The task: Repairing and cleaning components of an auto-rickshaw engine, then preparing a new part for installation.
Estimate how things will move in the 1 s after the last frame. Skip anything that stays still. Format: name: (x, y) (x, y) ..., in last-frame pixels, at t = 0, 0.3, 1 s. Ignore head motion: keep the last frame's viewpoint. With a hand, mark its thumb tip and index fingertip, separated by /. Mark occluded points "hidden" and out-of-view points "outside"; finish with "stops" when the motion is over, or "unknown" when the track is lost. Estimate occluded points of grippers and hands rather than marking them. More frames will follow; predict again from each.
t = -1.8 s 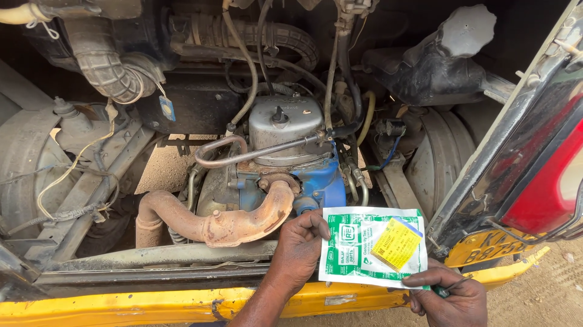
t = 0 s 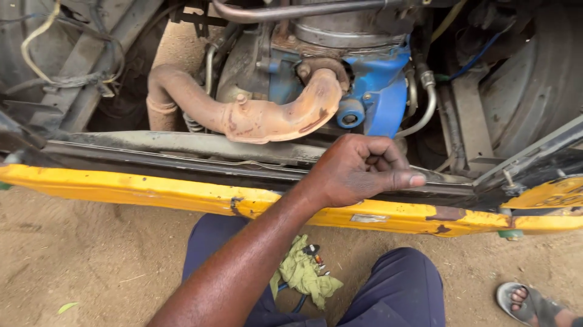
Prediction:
light green rag: (303, 272) (303, 272) (281, 279)
left hand: (416, 182)/(401, 181) (411, 178)/(396, 177) (404, 181)/(384, 176)

